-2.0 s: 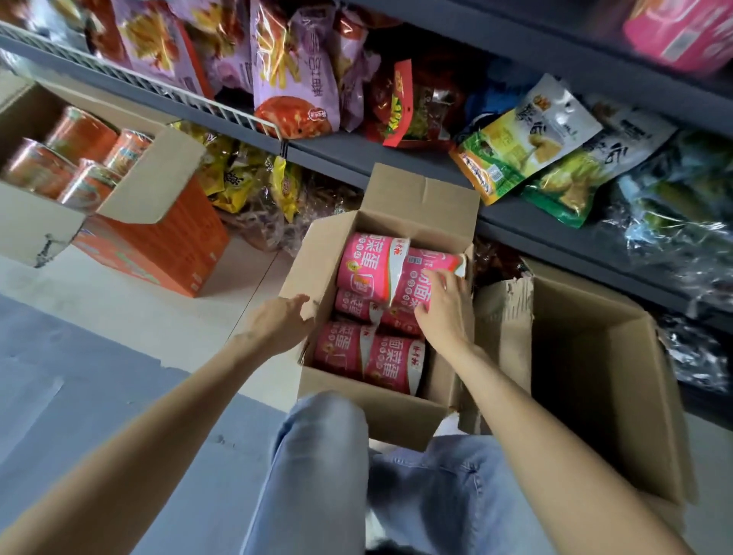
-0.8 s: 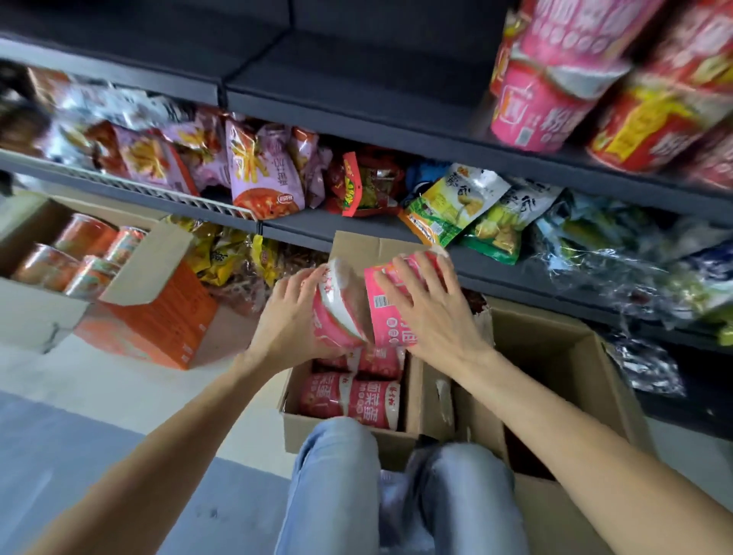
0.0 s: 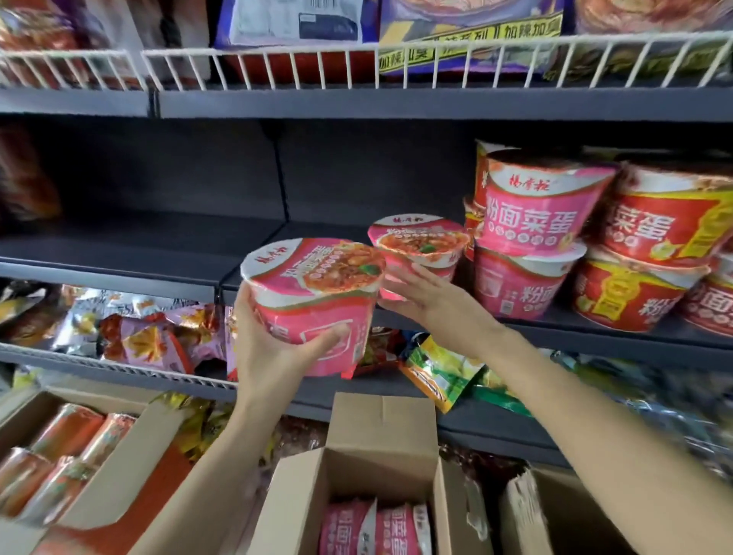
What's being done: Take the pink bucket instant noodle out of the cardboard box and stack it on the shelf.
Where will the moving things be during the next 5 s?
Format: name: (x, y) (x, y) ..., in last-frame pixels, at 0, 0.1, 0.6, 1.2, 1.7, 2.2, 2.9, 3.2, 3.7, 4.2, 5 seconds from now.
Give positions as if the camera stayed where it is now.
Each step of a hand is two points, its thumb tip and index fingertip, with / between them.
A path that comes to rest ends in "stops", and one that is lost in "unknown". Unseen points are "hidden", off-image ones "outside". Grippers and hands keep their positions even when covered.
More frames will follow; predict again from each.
pink instant noodle bucket: (315, 303) (326, 277) (413, 187) (422, 189) (428, 175) stops
pink instant noodle bucket: (417, 254) (422, 258) (425, 262) (412, 256) (415, 232) stops
pink instant noodle bucket: (347, 530) (347, 530) (347, 530) (347, 530) (347, 530) (347, 530) (354, 516) (355, 488) (357, 314) (416, 260) hidden
pink instant noodle bucket: (402, 531) (402, 531) (402, 531) (402, 531) (402, 531) (402, 531) (402, 531) (402, 531) (402, 531) (402, 531) (395, 545)
left hand: (349, 333)/(271, 273) (357, 312)/(280, 254) (441, 228)/(357, 167) (395, 226)/(370, 219) (366, 317)/(371, 294) (314, 505)/(306, 488) (316, 501)/(306, 487) (329, 482)/(325, 446) (346, 360)/(300, 333) (413, 296)/(378, 277) (323, 508)/(306, 479)
right hand: (423, 306)/(383, 288) (441, 312)/(420, 282) (439, 261)/(456, 211) (428, 274)/(418, 227) (410, 346)/(399, 325) (366, 534)/(358, 498) outside/(335, 473) (371, 549)/(327, 457) (376, 356)/(401, 303) (421, 295)/(443, 248) (384, 531)/(367, 507)

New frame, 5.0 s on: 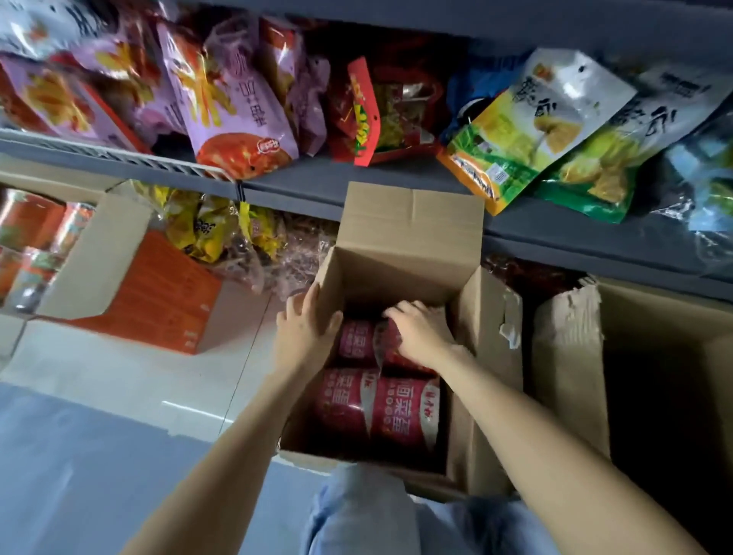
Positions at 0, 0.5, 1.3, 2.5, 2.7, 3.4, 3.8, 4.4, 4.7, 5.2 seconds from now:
pink instant noodle bucket: (412, 341) (413, 336) (374, 62) hidden hidden hidden hidden hidden outside outside
pink instant noodle bucket: (347, 400) (347, 400) (347, 400) (347, 400) (347, 400) (348, 368) (347, 363) (363, 312) (306, 166) outside
left hand: (335, 311)/(313, 280) (320, 306)/(314, 277) (387, 71)/(282, 8) (322, 275)/(314, 231) (342, 322)/(305, 284) (317, 313)/(316, 284) (317, 314)/(315, 283) (302, 277)/(294, 270) (196, 190)/(308, 204) outside
right hand: (404, 332)/(384, 309) (402, 352)/(384, 301) (545, 107)/outside (435, 297)/(438, 237) (395, 351)/(399, 293) (357, 393)/(362, 340) (352, 386)/(355, 329) (382, 369)/(347, 275) (385, 210)/(258, 152) outside

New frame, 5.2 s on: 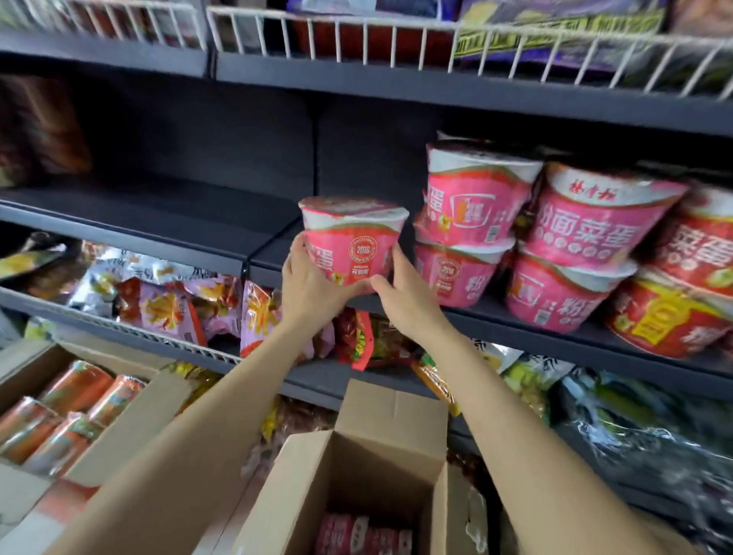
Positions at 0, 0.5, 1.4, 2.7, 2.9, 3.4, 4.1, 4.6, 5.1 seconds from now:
pink instant noodle bucket: (352, 240) (396, 211) stops
pink instant noodle bucket: outside outside outside outside outside outside outside (368, 490) (412, 510)
left hand: (378, 276)/(313, 234) (346, 245)/(359, 229) (307, 490)/(314, 457) (307, 491)/(313, 457) (308, 491)/(313, 458) (309, 490)/(314, 457) (309, 490)/(314, 457) (317, 471)/(314, 450) (316, 454)/(360, 442)
right hand: (369, 270)/(382, 234) (378, 299)/(371, 253) outside/(359, 550) outside/(362, 530) outside/(360, 528) outside outside/(368, 554) (393, 477)/(390, 473) (474, 416)/(466, 425)

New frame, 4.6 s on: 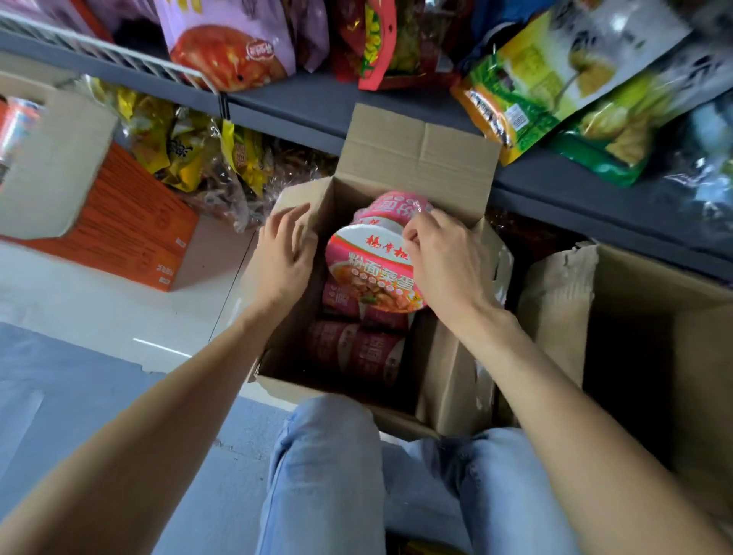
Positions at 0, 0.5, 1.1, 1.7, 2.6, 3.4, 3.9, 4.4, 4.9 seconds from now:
pink instant noodle bucket: (341, 298) (341, 298) (341, 298) (341, 298) (341, 298) (334, 291) (325, 301) (307, 292) hidden
left hand: (311, 230)/(306, 206) (243, 180)/(374, 167) unknown
right hand: (413, 239)/(410, 234) outside/(703, 110) unknown

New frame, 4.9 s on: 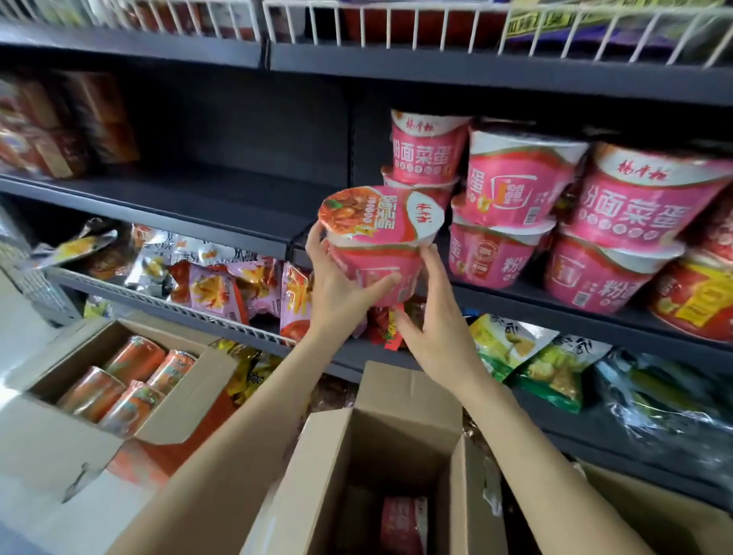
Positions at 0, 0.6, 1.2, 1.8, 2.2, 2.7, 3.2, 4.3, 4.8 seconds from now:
pink instant noodle bucket: (380, 243) (408, 224) stops
pink instant noodle bucket: (404, 524) (404, 524) (401, 516) (400, 522) (390, 510) (394, 505) (363, 321) (419, 161) hidden
left hand: (399, 277)/(330, 218) (382, 281)/(381, 255) (334, 481)/(335, 461) (282, 508)/(286, 484) (290, 485)/(294, 460) (357, 530)/(350, 471) (317, 339)/(328, 328) (381, 199)/(389, 169) (347, 448)/(334, 432)
right hand: (391, 305)/(421, 239) (413, 297)/(408, 267) (393, 519)/(390, 494) (372, 524)/(371, 500) (373, 521)/(363, 486) (374, 505)/(422, 460) (403, 345)/(398, 325) (417, 246)/(416, 202) (388, 450)/(376, 440)

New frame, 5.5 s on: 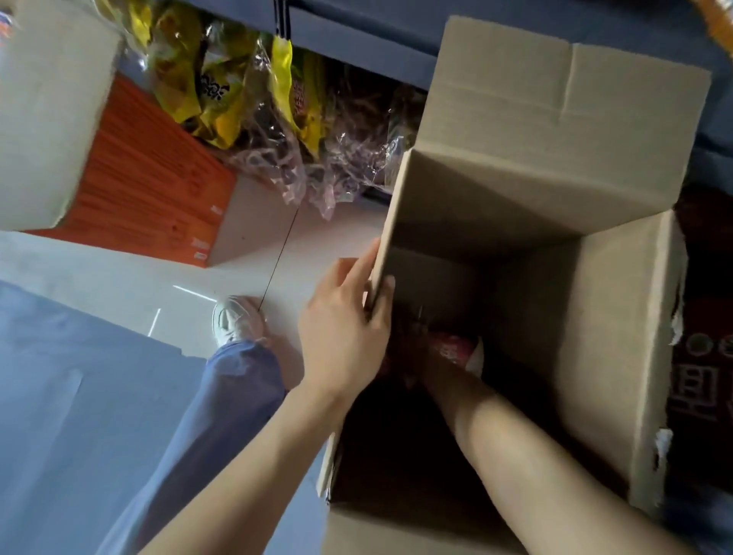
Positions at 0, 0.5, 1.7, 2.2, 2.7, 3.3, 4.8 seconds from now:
pink instant noodle bucket: (399, 357) (409, 314) hidden hidden hidden hidden hidden
pink instant noodle bucket: (456, 355) (456, 355) (456, 355) (456, 355) (456, 355) (443, 363) (462, 321)
right hand: (375, 333)/(363, 306) (411, 360)/(410, 263) unknown

